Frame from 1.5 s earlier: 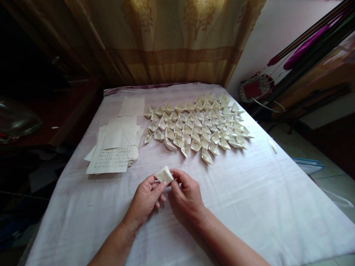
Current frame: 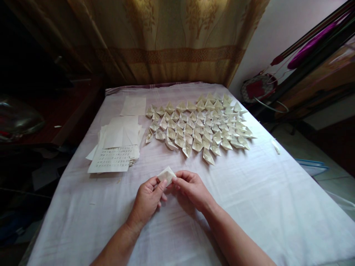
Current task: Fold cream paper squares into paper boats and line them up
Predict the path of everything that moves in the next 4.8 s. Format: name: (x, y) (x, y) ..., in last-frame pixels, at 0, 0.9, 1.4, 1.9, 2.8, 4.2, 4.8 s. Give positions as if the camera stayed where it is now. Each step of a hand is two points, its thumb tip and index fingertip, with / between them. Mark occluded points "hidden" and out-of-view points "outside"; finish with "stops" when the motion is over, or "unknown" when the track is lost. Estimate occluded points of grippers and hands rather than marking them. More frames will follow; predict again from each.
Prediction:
folded cream paper: (167, 176) (169, 183) (169, 185) (169, 189) (165, 180) (170, 174) (170, 173)
left hand: (170, 180)/(168, 185) (175, 185)/(170, 193) (174, 184)/(170, 190) (169, 181)/(168, 191) (164, 177)/(162, 184) (166, 184)/(172, 175) (168, 180)/(171, 176)
right hand: (171, 177)/(171, 181) (170, 172)/(172, 181) (172, 176)/(172, 184) (171, 178)/(172, 186) (172, 179)/(175, 189) (177, 178)/(171, 174) (172, 177)/(168, 175)

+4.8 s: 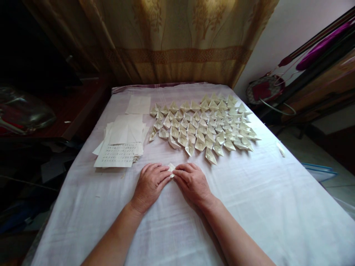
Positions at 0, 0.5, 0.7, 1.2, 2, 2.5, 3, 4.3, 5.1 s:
left hand: (170, 177)/(173, 174) (167, 170)/(167, 172) (166, 169)/(165, 172) (166, 168)/(164, 170) (163, 168)/(164, 167) (164, 169)/(170, 166) (168, 181)/(173, 169) (170, 168)/(172, 167) (174, 173)/(173, 173)
right hand: (174, 175)/(170, 173) (175, 169)/(176, 172) (175, 168)/(177, 172) (175, 167)/(178, 170) (175, 167)/(177, 169) (178, 166)/(176, 169) (176, 167)/(175, 169) (184, 167)/(179, 167) (178, 170)/(177, 173)

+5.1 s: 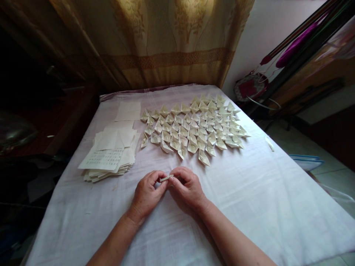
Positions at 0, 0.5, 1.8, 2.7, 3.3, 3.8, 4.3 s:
folded cream paper: (166, 179) (165, 179) (166, 182) (161, 180) (159, 186) stops
left hand: (167, 180)/(167, 179) (167, 180)/(167, 181) (165, 179)/(166, 182) (161, 176)/(160, 170) (161, 186)/(162, 176) (158, 193)/(163, 177) (161, 192)/(164, 174)
right hand: (171, 176)/(170, 179) (171, 177)/(170, 181) (170, 176)/(172, 183) (168, 182)/(158, 180) (162, 191)/(157, 187) (160, 191)/(160, 191) (163, 185)/(164, 187)

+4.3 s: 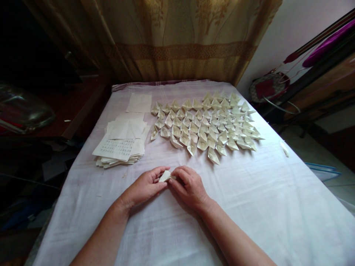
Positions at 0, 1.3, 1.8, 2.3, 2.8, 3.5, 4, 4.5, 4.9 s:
left hand: (169, 185)/(172, 168) (163, 174)/(159, 177) (162, 173)/(159, 177) (163, 174)/(160, 175) (160, 175)/(160, 176) (160, 174)/(160, 176) (159, 174)/(162, 173) (164, 175)/(168, 171) (165, 172)/(165, 171)
right hand: (171, 178)/(172, 180) (175, 174)/(177, 179) (176, 174)/(176, 177) (169, 175)/(170, 177) (168, 174)/(171, 178) (170, 168)/(172, 173) (173, 174)/(172, 176) (173, 175)/(170, 172) (171, 171)/(170, 171)

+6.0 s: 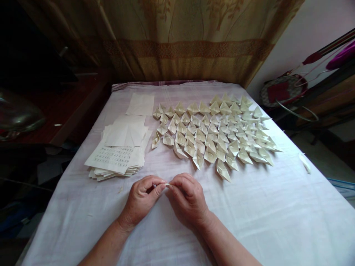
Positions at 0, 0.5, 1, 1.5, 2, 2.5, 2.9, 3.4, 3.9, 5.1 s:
folded cream paper: (166, 185) (165, 185) (169, 183) (171, 184) (170, 183) (168, 184) (169, 186) (170, 184) (171, 182) (173, 187)
left hand: (164, 184)/(166, 187) (166, 186)/(167, 186) (164, 186)/(168, 182) (169, 191)/(170, 181) (167, 189)/(168, 173) (166, 188)/(170, 176) (164, 188)/(171, 178) (167, 187)/(171, 180) (166, 186)/(171, 179) (167, 192)/(174, 187)
right hand: (171, 184)/(170, 190) (173, 185)/(169, 187) (174, 187)/(172, 195) (172, 187)/(170, 191) (172, 187)/(166, 183) (172, 187)/(166, 183) (177, 186)/(170, 184) (175, 185)/(171, 182) (175, 181)/(173, 183) (179, 192)/(173, 189)

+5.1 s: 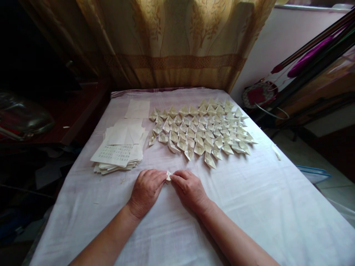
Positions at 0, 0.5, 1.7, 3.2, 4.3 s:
left hand: (163, 180)/(169, 176) (159, 184)/(168, 178) (157, 190)/(168, 183) (153, 193)/(167, 186) (165, 179)/(167, 179)
right hand: (174, 179)/(168, 178) (173, 183)/(168, 181) (174, 181)/(169, 176) (173, 190)/(167, 185) (174, 185)/(173, 185)

